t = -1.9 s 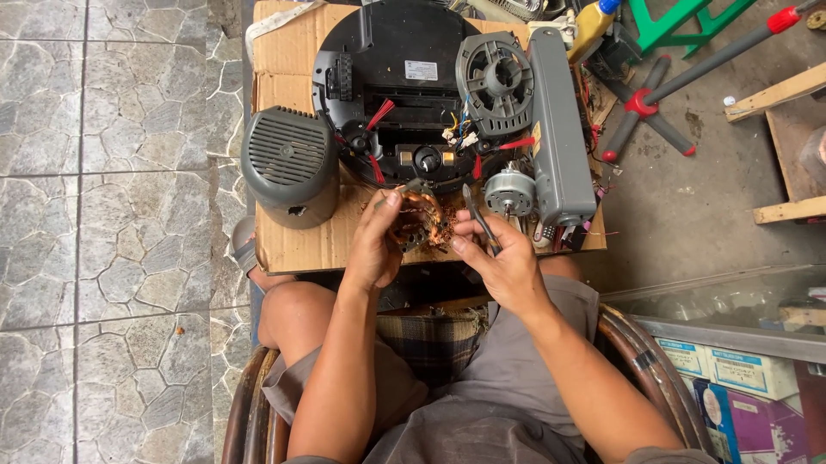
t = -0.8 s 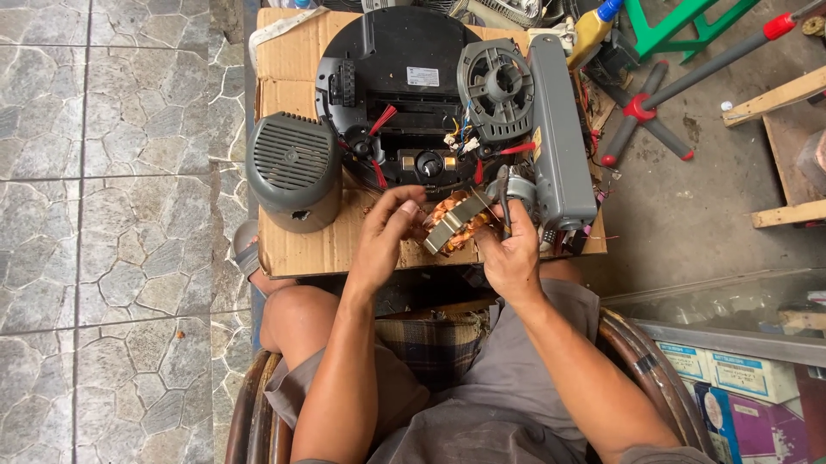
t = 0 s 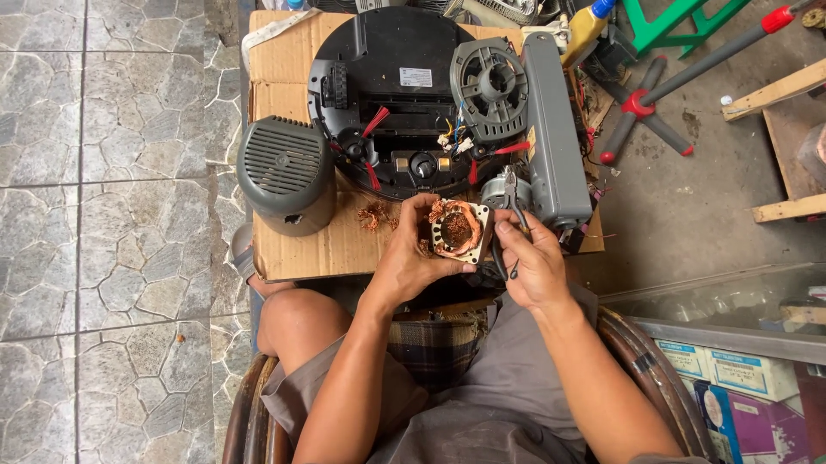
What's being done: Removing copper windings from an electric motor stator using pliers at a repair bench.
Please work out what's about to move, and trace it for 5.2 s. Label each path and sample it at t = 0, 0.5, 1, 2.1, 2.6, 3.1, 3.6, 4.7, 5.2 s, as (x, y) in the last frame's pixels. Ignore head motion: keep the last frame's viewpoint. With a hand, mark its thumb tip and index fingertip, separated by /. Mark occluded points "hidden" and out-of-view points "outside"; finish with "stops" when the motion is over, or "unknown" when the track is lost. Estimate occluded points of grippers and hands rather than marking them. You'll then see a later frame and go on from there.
motor stator with copper windings: (458, 231) (423, 233) (411, 241) (384, 224) (390, 213) (397, 224) (387, 227) (398, 235) (409, 239)
black-handled cutting pliers: (511, 219) (493, 227) (471, 272) (492, 242) (485, 239) (474, 243) stops
metal tweezers: hidden hidden (521, 238) (521, 238) (521, 238) (521, 238) (512, 241) (456, 276) (442, 265)
left hand: (472, 275)/(436, 197) (439, 250)/(432, 205) (379, 213)/(417, 195) (334, 198)/(390, 182) (351, 199)/(380, 187) (357, 205)/(401, 184) (337, 201)/(393, 182) (372, 208)/(408, 194) (391, 213)/(419, 200)
right hand: (493, 224)/(491, 211) (474, 242)/(468, 225) (474, 290)/(452, 276) (489, 252)/(485, 259) (454, 259)/(470, 263) (463, 253)/(473, 235) (501, 257)/(510, 252) (460, 299)/(447, 280) (445, 273)/(435, 270)

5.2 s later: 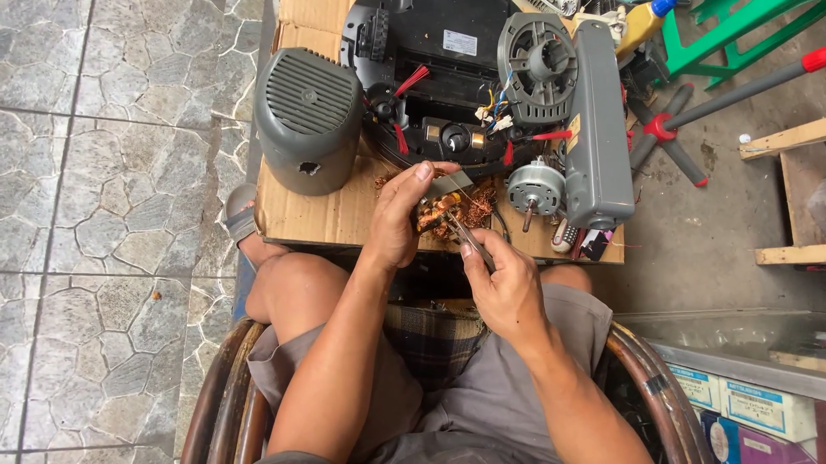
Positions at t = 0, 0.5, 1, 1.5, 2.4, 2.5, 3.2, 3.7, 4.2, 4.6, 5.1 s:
motor stator with copper windings: (441, 204) (449, 206) (443, 201) (447, 203) (443, 200) (443, 199) (446, 201) (450, 204) (438, 201) (448, 205) (458, 210)
metal tweezers: (471, 240) (462, 239) (457, 235) (450, 242) (471, 228) (472, 227) (456, 224) (462, 233) (456, 231) (460, 232) (465, 232)
left hand: (429, 167)/(457, 163) (441, 174)/(458, 169) (433, 176)/(452, 169) (440, 174)/(452, 170) (431, 170)/(444, 164) (429, 168)/(444, 163) (437, 176)/(453, 167) (437, 183)/(455, 167) (425, 176)/(452, 166) (436, 185)/(457, 171) (450, 198)/(469, 175)
right hand: (472, 249)/(461, 244) (468, 240)/(455, 237) (465, 239)/(454, 234) (456, 246)/(452, 235) (466, 237)/(454, 234) (468, 236)/(454, 235) (466, 232)/(459, 248) (466, 235)/(455, 246) (469, 240)/(460, 256) (473, 244)/(458, 255) (470, 236)/(459, 250)

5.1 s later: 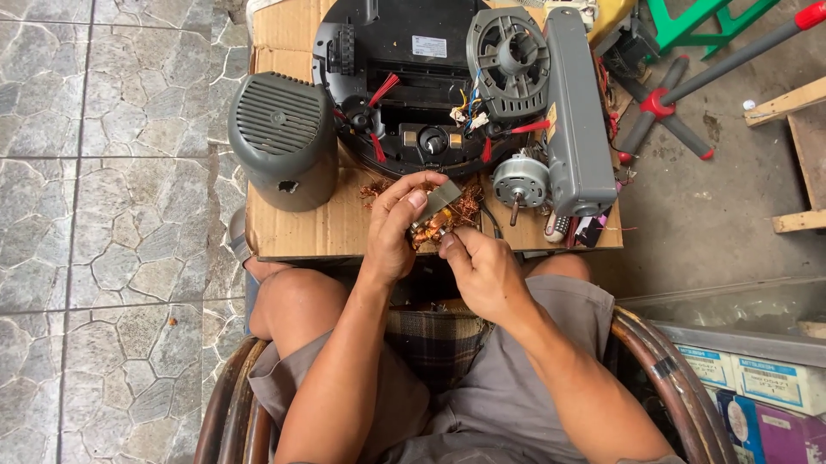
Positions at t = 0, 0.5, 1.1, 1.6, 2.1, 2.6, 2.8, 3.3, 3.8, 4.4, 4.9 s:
motor stator with copper windings: (434, 213) (423, 208) (432, 208) (419, 207) (415, 206) (420, 207) (423, 209) (422, 212) (442, 217) (441, 213) (434, 213)
metal tweezers: (445, 233) (437, 228) (447, 233) (442, 228) (447, 235) (446, 232) (444, 235) (444, 234) (449, 237) (460, 232) (465, 233)
left hand: (423, 202)/(442, 177) (406, 189)/(428, 172) (419, 190)/(438, 177) (400, 181)/(428, 171) (395, 182)/(426, 170) (403, 183)/(430, 174) (406, 183)/(433, 176) (404, 182)/(438, 177) (434, 193)/(453, 187) (431, 209)/(448, 182) (426, 210)/(448, 180)
right hand: (451, 236)/(443, 252) (447, 235)/(437, 257) (448, 240)/(453, 245) (446, 237)/(445, 249) (465, 247)/(455, 249) (460, 242)/(451, 245) (458, 243)/(446, 248) (457, 236)/(445, 245) (457, 242)/(447, 247) (450, 237)/(448, 243) (451, 239)/(457, 244)

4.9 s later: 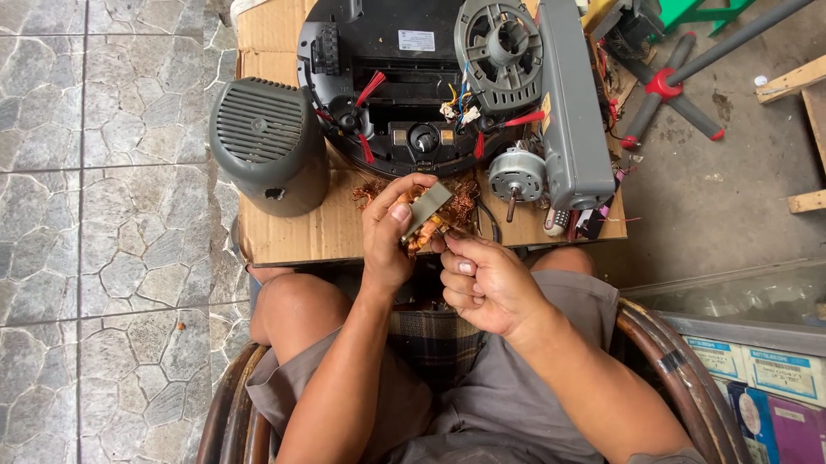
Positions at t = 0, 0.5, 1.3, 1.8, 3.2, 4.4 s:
metal tweezers: (460, 233) (435, 242) (458, 238) (458, 245) (453, 246) (435, 229)
left hand: (415, 213)/(438, 181) (395, 205)/(427, 174) (387, 200)/(420, 171) (395, 203)/(422, 176) (407, 212)/(430, 183) (405, 192)/(430, 178)
right hand: (445, 240)/(452, 245) (435, 243)/(431, 262) (459, 248)/(449, 239) (461, 251)/(451, 248) (454, 245)/(449, 248) (438, 235)/(436, 242)

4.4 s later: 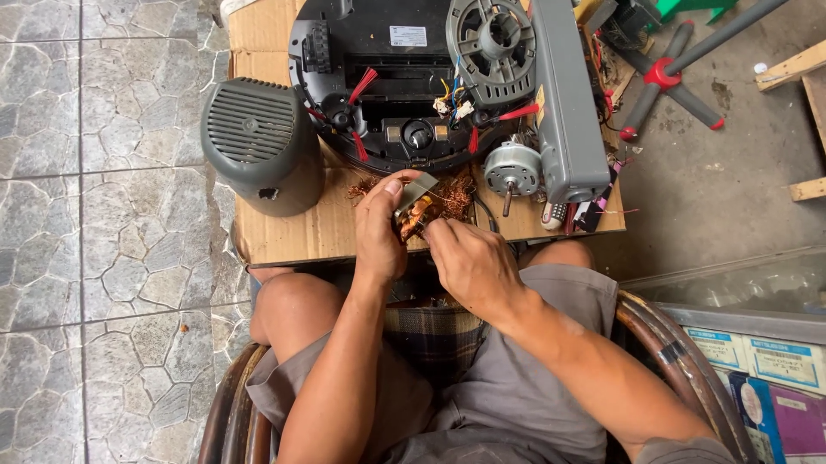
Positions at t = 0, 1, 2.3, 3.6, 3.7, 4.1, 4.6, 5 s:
motor stator with copper windings: (414, 206) (407, 203) (388, 199) (398, 196) (399, 197) stops
black-handled cutting pliers: (487, 214) (487, 214) (487, 214) (477, 267) (468, 274) (394, 284) (393, 287) (409, 279)
metal tweezers: (427, 226) (447, 221) (508, 205) (505, 211) stops
left hand: (398, 189)/(423, 174) (383, 179)/(413, 167) (361, 179)/(393, 160) (371, 175)/(404, 157) (374, 174)/(405, 157) (373, 175)/(405, 160) (383, 180)/(412, 162) (384, 180)/(414, 162)
right hand: (433, 232)/(431, 238) (462, 233)/(455, 225) (469, 238)/(486, 216) (474, 278)/(473, 268) (473, 280)/(468, 273) (431, 306)/(448, 250) (431, 287)/(434, 277) (444, 279)/(421, 268)

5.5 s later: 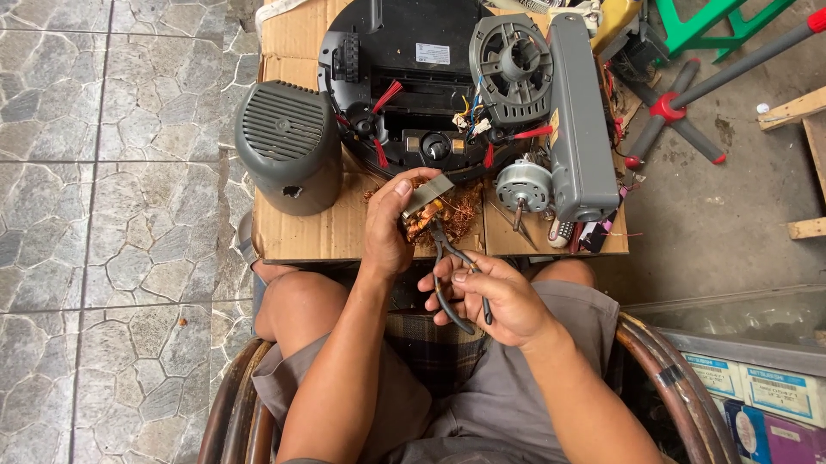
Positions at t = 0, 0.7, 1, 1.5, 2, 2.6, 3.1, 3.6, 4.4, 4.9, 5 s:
motor stator with copper windings: (425, 205) (438, 214) (442, 214) (433, 208) (431, 207) (439, 214) (437, 211) (441, 212) (409, 197) (428, 212) (432, 213)
black-handled cutting pliers: (452, 264) (460, 273) (453, 265) (445, 247) (450, 256) (457, 274) (451, 256) (451, 253) (471, 263) (455, 272) (456, 272)
left hand: (411, 190)/(439, 171) (433, 205)/(454, 183) (435, 204)/(449, 184) (419, 189)/(441, 177) (415, 185)/(441, 176) (425, 195)/(449, 181) (426, 194)/(451, 178) (430, 187)/(447, 181) (388, 172)/(417, 163) (412, 194)/(438, 180) (416, 199)/(439, 180)
right hand: (454, 279)/(436, 273) (459, 252)/(445, 264) (451, 248)/(440, 270) (451, 256)/(449, 261) (460, 248)/(452, 268) (464, 253)/(437, 271) (454, 251)/(440, 270) (453, 262)/(455, 267) (482, 264)/(470, 284) (461, 255)/(433, 274) (462, 252)/(433, 272)

